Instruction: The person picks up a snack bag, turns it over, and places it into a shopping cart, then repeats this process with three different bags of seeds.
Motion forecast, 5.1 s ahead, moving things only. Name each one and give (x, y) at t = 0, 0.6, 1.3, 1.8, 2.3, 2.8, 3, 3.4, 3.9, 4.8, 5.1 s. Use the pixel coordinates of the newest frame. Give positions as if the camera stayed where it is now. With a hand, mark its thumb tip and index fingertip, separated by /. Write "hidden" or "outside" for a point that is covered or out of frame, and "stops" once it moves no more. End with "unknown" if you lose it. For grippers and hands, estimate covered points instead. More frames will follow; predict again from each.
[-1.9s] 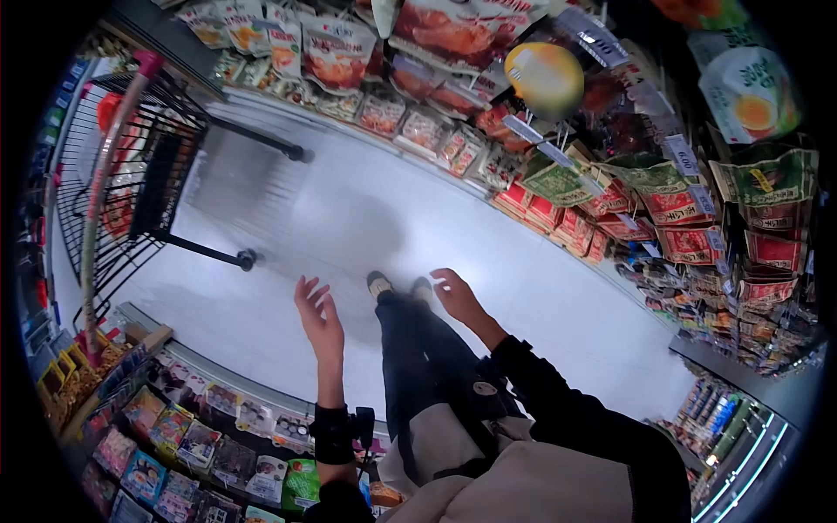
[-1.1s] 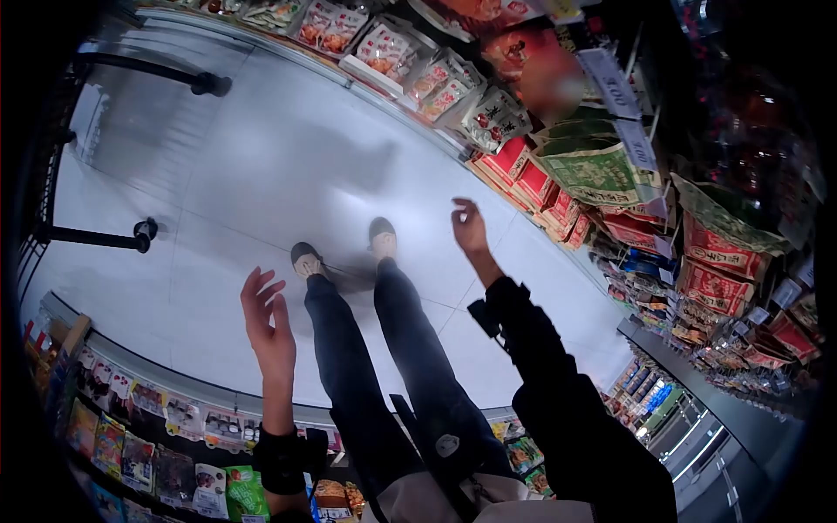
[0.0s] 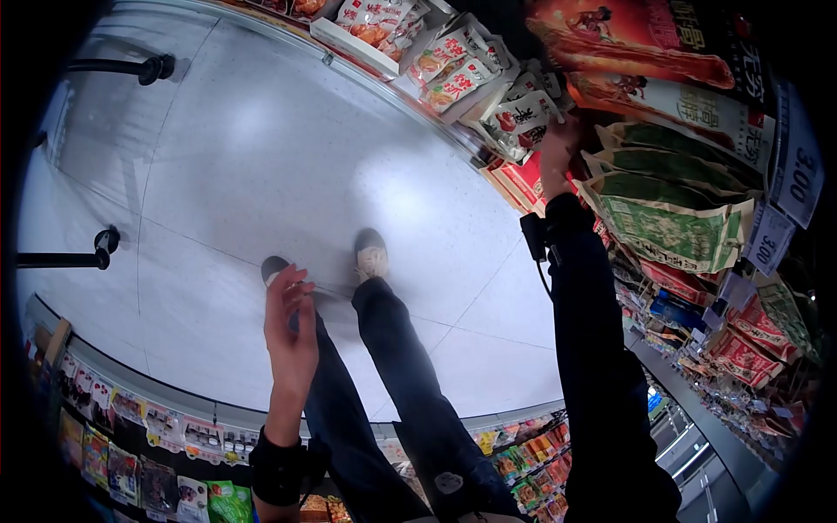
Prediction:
white snack pouch: (523, 124) (510, 160) outside hidden hidden hidden hidden hidden hidden hidden hidden
left hand: (304, 301)/(294, 269) (315, 337)/(309, 305) outside unknown
right hand: (551, 116)/(558, 111) (534, 188)/(534, 189) outside unknown

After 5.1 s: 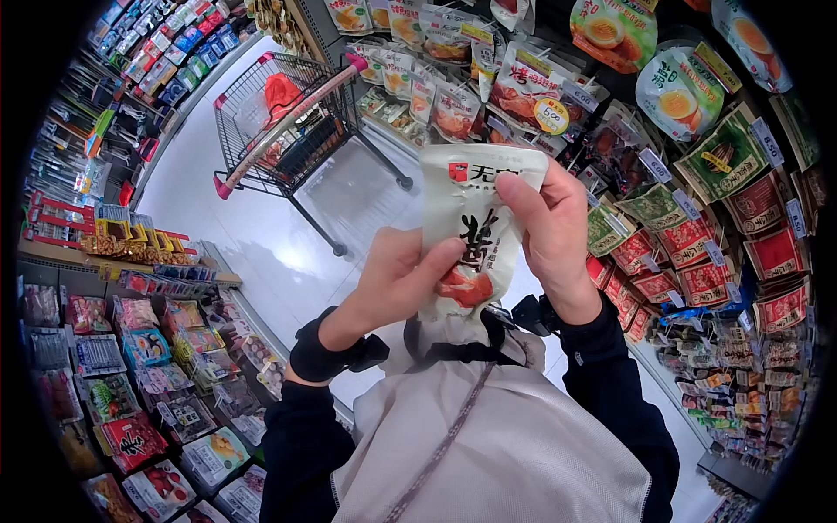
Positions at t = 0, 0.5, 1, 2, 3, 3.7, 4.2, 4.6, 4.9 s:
white snack pouch: (476, 229) (478, 231) (461, 223) (460, 227) (430, 213) (427, 187) (396, 182) (348, 147) (324, 109)
left hand: (456, 246)/(466, 248) (455, 247)/(461, 254) (440, 236)/(450, 244) (441, 243)/(448, 249) (414, 187)/(433, 158) (393, 228)/(400, 197) (359, 219)/(369, 200) (336, 169)/(339, 155) (310, 111)/(311, 107)
right hand: (502, 179)/(486, 163) (496, 175)/(483, 172) (492, 236)/(487, 167) (506, 229)/(499, 177) (477, 241)/(433, 220) (430, 268)/(454, 239) (392, 248)/(410, 220) (352, 179)/(361, 155) (334, 124)/(334, 104)

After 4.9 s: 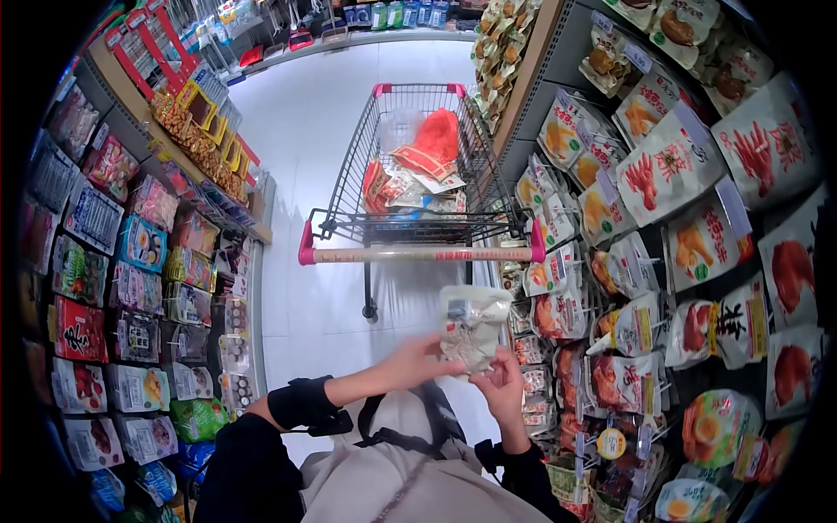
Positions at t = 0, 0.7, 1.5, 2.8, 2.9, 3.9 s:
white snack pouch: (472, 328) (376, 91) (401, 165) (406, 182) stops
left hand: (461, 368)/(465, 342) (374, 109)/(367, 113) (391, 156)/(390, 160) (442, 31)/(461, 25) (432, 37)/(465, 28) (296, 515)/(492, 451)
right hand: (468, 379)/(486, 357) (502, 223)/(499, 219) (474, 133)/(473, 132) (610, 88)/(588, 89) (684, 134)/(647, 110) unknown

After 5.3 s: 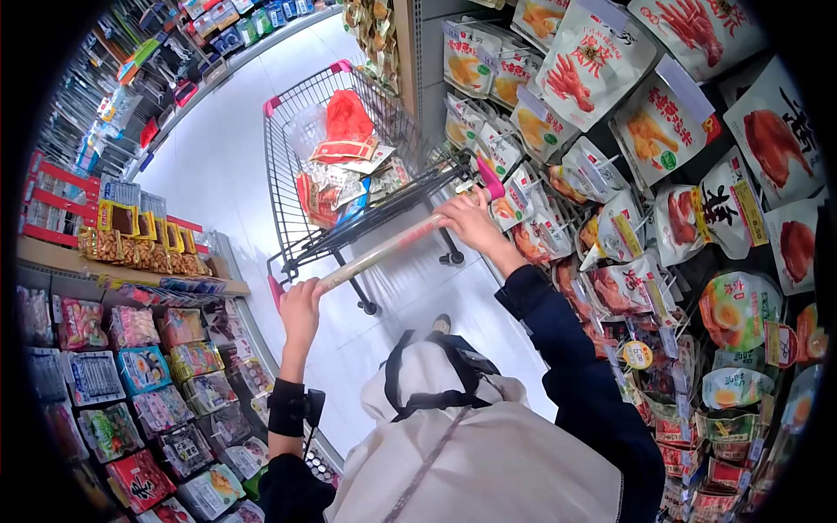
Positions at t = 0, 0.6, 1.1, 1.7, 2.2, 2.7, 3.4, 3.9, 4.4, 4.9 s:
shopping cart with pink corners: (360, 183) (363, 173) (355, 165) stops
left hand: (321, 288)/(317, 283) (332, 285)/(327, 274) (380, 349)/(379, 325) (463, 414)/(473, 393) (507, 495)/(521, 485) outside (609, 508)/(618, 504) (627, 503)/(632, 499) (650, 508)/(654, 502) (675, 506)/(679, 500)
right hand: (441, 222)/(439, 213) (445, 235)/(441, 213) (480, 387)/(487, 374) (519, 463)/(530, 455) outside outside outside outside (651, 521)/(654, 518) (658, 514)/(661, 511)

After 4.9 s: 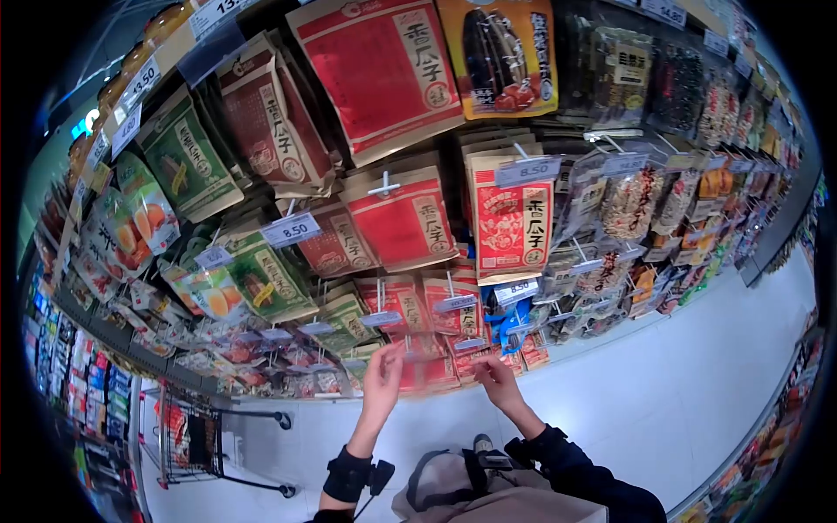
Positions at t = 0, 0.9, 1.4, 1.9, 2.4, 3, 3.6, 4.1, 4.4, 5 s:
red and tan sunflower seed bag: (404, 222) (408, 220) (419, 292) (437, 354) (441, 351) (551, 353) (546, 349) (486, 347) (493, 358) (500, 354)
left hand: (397, 360)/(395, 349) (389, 229)/(388, 226) (380, 287)/(388, 278) (399, 363)/(404, 352) (387, 364)/(405, 360) (465, 372)/(484, 342) (494, 409)/(503, 381) (466, 403)/(461, 383) (470, 415)/(468, 395) (477, 414)/(472, 397)
right hand: (475, 371)/(472, 364) (509, 373)/(501, 370) (518, 360)/(505, 357) (472, 400)/(472, 365) (478, 398)/(479, 363) (489, 402)/(489, 413) (478, 401)/(464, 411) (570, 400)/(569, 375) (474, 429)/(457, 397) (478, 416)/(473, 382)

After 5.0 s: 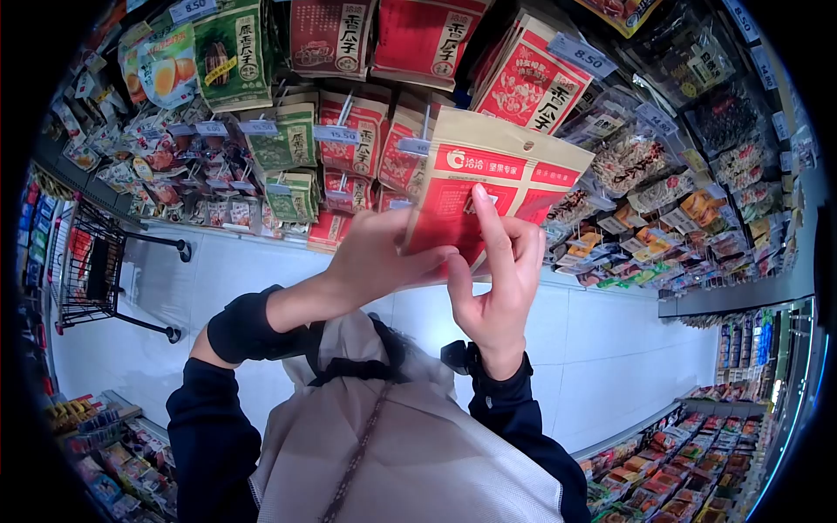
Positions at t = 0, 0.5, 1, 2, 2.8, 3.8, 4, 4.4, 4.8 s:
red and tan sunflower seed bag: (490, 196) (442, 183) (403, 177) (130, 363) (97, 435) (50, 364) (48, 375) hidden hidden
left hand: (443, 255)/(442, 233) (413, 215)/(415, 197) (344, 216)/(356, 204) (129, 409)/(131, 390) (107, 467)/(107, 454) unknown
right hand: (452, 254)/(481, 195) (505, 250)/(526, 205) (452, 253)/(461, 212) (174, 388)/(169, 356) (106, 430)/(107, 423) (52, 345)/(58, 351) (47, 358)/(52, 362) unknown

